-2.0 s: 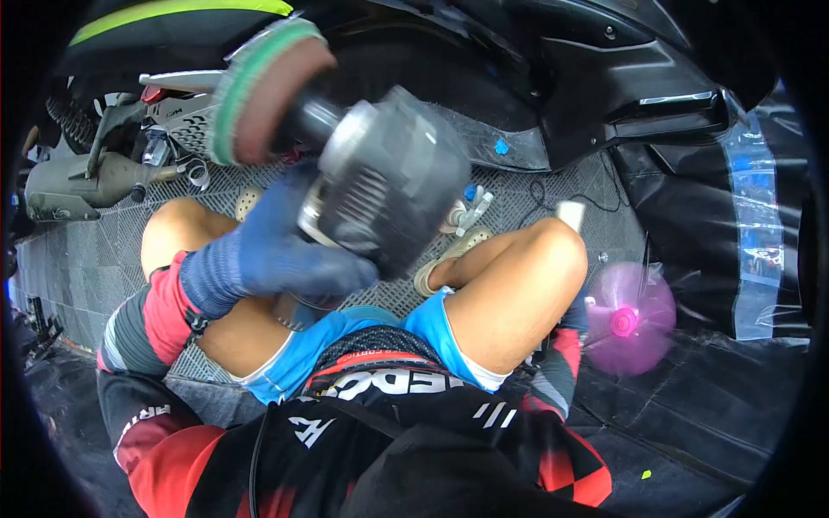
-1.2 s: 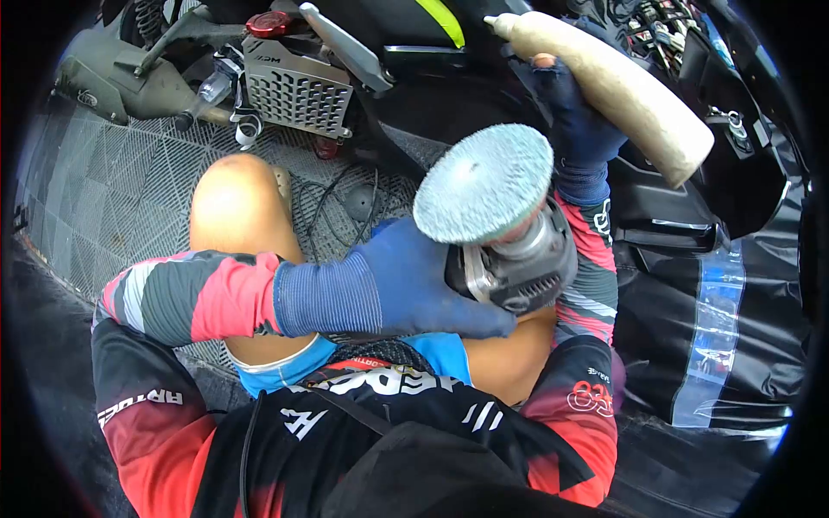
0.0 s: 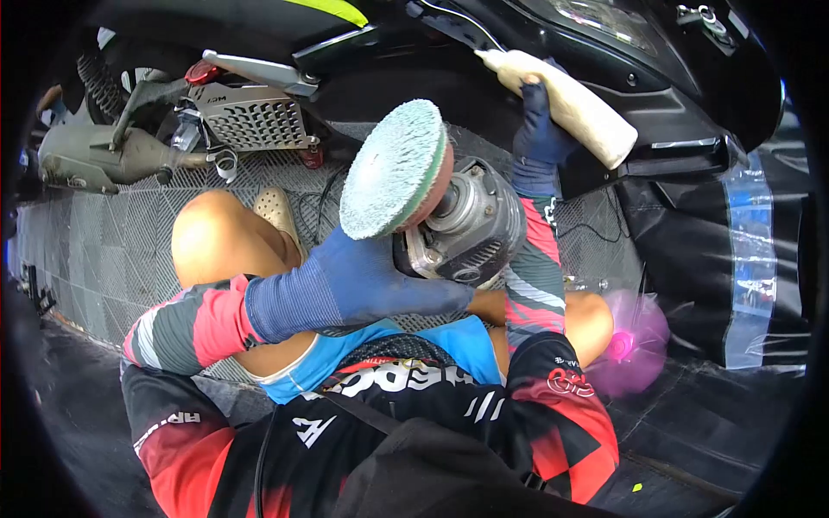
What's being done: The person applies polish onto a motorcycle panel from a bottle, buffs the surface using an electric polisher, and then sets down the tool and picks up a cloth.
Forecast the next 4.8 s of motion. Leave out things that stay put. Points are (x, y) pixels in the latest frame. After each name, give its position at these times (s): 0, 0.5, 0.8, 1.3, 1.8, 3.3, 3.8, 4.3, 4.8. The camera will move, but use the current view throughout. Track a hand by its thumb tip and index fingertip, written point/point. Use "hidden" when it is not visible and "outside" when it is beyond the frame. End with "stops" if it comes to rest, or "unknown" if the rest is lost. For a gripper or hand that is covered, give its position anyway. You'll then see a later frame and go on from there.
dark gray electric polisher with green pad: (456, 223) (394, 201) (256, 164) (249, 180) (389, 138) (493, 122) (506, 119) stops
cream polish squeeze bottle: (565, 104) (583, 118) (392, 144) (402, 210) (420, 216) stops
left hand: (446, 288)/(465, 234) (395, 301)/(390, 217) (241, 223)/(302, 153) (261, 235)/(293, 160) (389, 208)/(404, 144) (498, 163)/(477, 101) (506, 161)/(481, 102) stops
right hand: (529, 74)/(550, 63) (542, 104)/(565, 91) (397, 186)/(406, 149) (389, 223)/(414, 210) (384, 301)/(347, 264) (435, 138)/(452, 115) (424, 145)/(442, 120) (426, 139)/(449, 116) (437, 148)/(457, 127)

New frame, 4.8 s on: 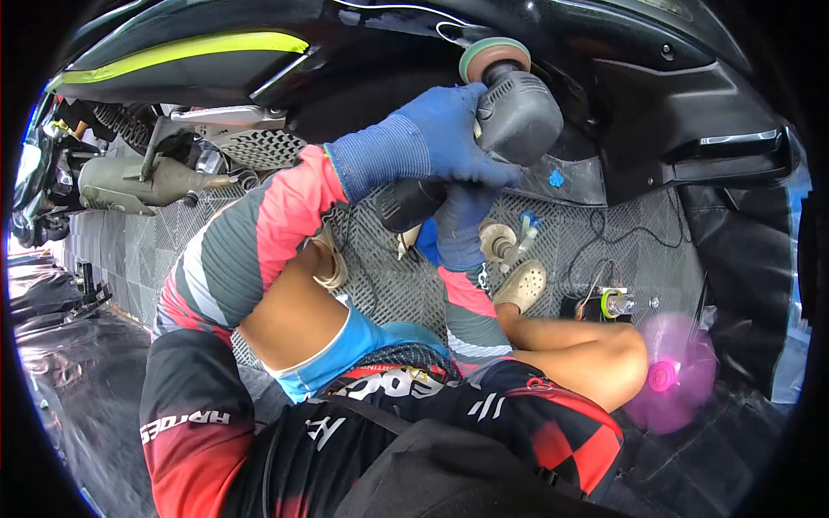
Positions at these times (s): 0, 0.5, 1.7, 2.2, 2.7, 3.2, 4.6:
dark gray electric polisher with green pad: (512, 122) (540, 134) (500, 114) (514, 124) (520, 124) (530, 123) (508, 115)
left hand: (504, 173)/(487, 103) (533, 179)/(515, 117) (510, 176)/(492, 95) (515, 177)/(510, 108) (516, 174)/(509, 111) (524, 173)/(522, 114) (517, 177)/(512, 104)
right hand: (435, 160)/(463, 131) (466, 160)/(504, 138) (417, 175)/(441, 137) (435, 166)/(455, 148) (448, 156)/(466, 139) (456, 166)/(475, 146) (435, 169)/(456, 144)

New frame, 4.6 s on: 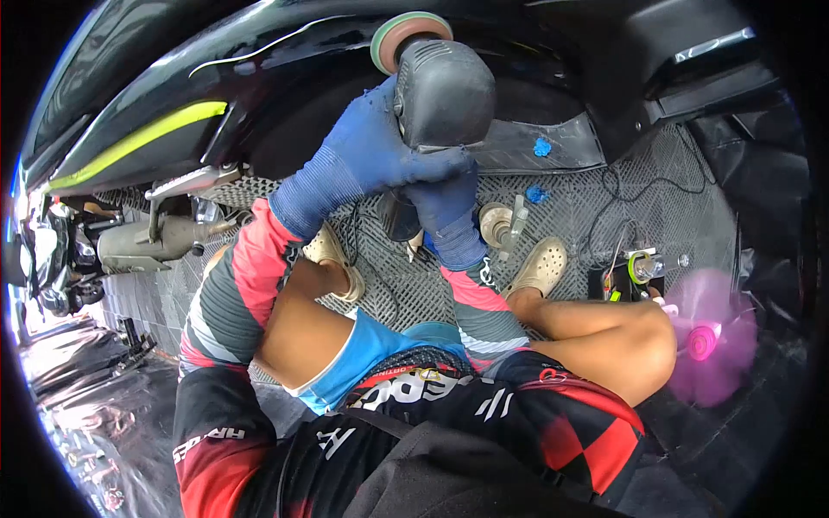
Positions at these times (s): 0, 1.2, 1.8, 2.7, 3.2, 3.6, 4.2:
dark gray electric polisher with green pad: (443, 98) (428, 102) (510, 108) (399, 94) (379, 95) (336, 102) (444, 103)
left hand: (460, 163)/(443, 85) (445, 166)/(426, 89) (514, 157)/(506, 99) (410, 163)/(386, 84) (395, 162)/(358, 86) (347, 175)/(303, 90) (444, 168)/(415, 86)
right hand: (387, 175)/(406, 143) (374, 176)/(388, 158) (439, 149)/(469, 122) (352, 185)/(364, 158) (340, 173)/(352, 147) (324, 190)/(342, 160) (392, 166)/(407, 146)

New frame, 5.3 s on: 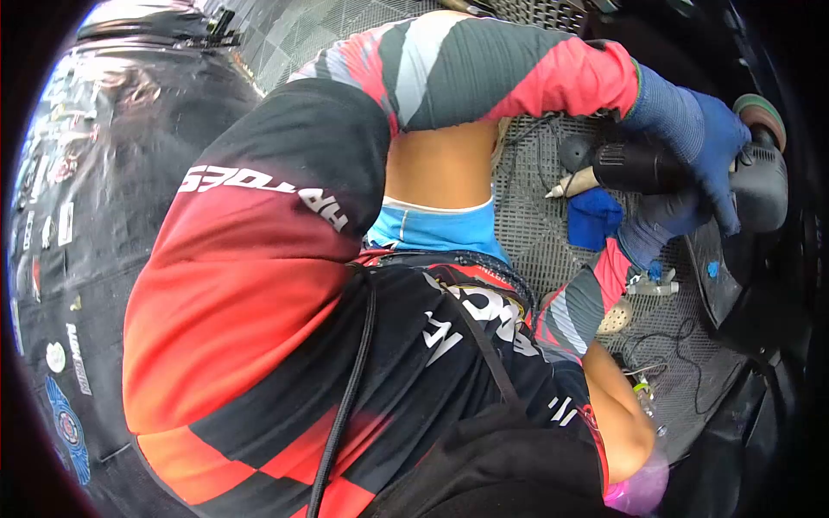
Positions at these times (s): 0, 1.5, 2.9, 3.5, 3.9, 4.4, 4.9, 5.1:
dark gray electric polisher with green pad: (749, 181) (738, 230) (740, 202) (725, 158) (736, 194) stops
left hand: (718, 234)/(717, 165) (724, 272)/(744, 214) (716, 228)/(743, 173) (715, 219)/(732, 144) (715, 230)/(739, 170) (720, 242)/(742, 171) (716, 231)/(736, 173) (720, 240)/(740, 181)
right hand: (690, 160)/(704, 151) (695, 187)/(718, 194) (682, 159)/(704, 158) (672, 141)/(698, 141) (689, 165)/(713, 159) (691, 158)/(714, 157) (681, 152)/(701, 154) (688, 165)/(705, 158)

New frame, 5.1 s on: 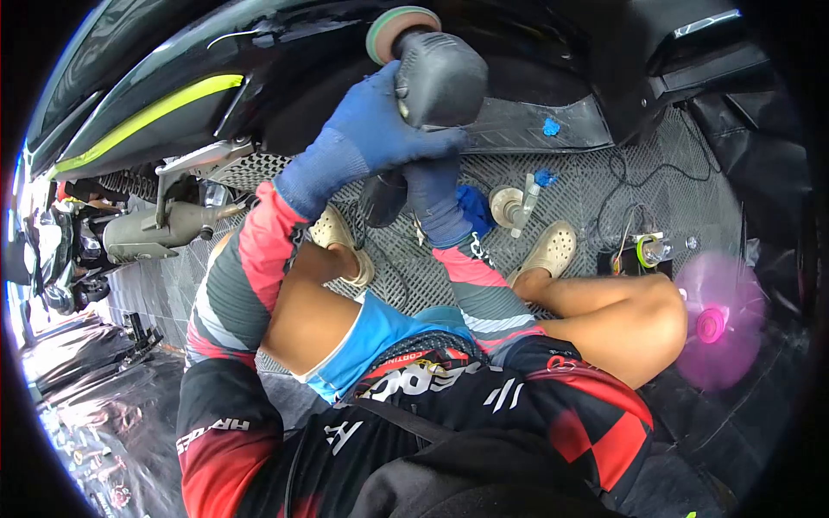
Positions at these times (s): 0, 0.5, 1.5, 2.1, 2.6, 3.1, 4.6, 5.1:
dark gray electric polisher with green pad: (440, 85) (436, 78) (435, 111) (347, 123) (429, 87) (400, 77) (269, 92) (370, 89)
left hand: (458, 141)/(430, 77) (443, 138)/(430, 71) (215, 365)/(253, 336) (120, 389)/(123, 357) (88, 350)/(82, 299) unknown
right hand: (387, 142)/(403, 108) (381, 138)/(393, 121) (392, 123)/(395, 111) (334, 179)/(357, 132) (380, 136)/(398, 109) (352, 142)/(369, 106) (276, 176)/(295, 116) (350, 157)/(386, 108)

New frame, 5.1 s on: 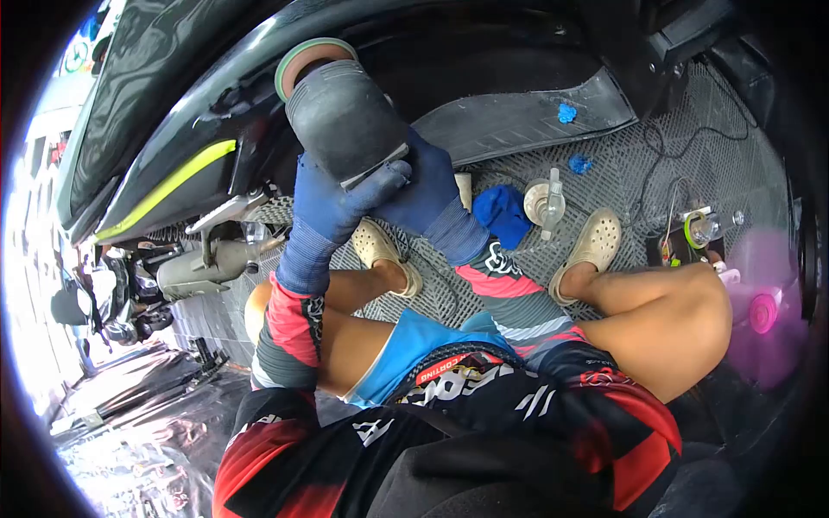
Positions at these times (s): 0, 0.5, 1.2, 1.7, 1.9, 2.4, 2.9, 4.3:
dark gray electric polisher with green pad: (347, 127) (408, 99) (275, 153) (307, 130) (251, 152) (319, 131) (388, 100) (395, 100)
left hand: (402, 166)/(386, 132) (430, 158)/(389, 100) (315, 191)/(311, 156) (352, 167)/(344, 137) (290, 180)/(293, 151) (357, 175)/(350, 144) (427, 161)/(397, 117) (437, 154)/(409, 114)
right hand: (347, 193)/(375, 137) (369, 163)/(374, 121) (296, 223)/(316, 161) (322, 208)/(347, 147) (281, 227)/(300, 159) (331, 209)/(346, 147) (376, 183)/(386, 138) (383, 178)/(398, 133)

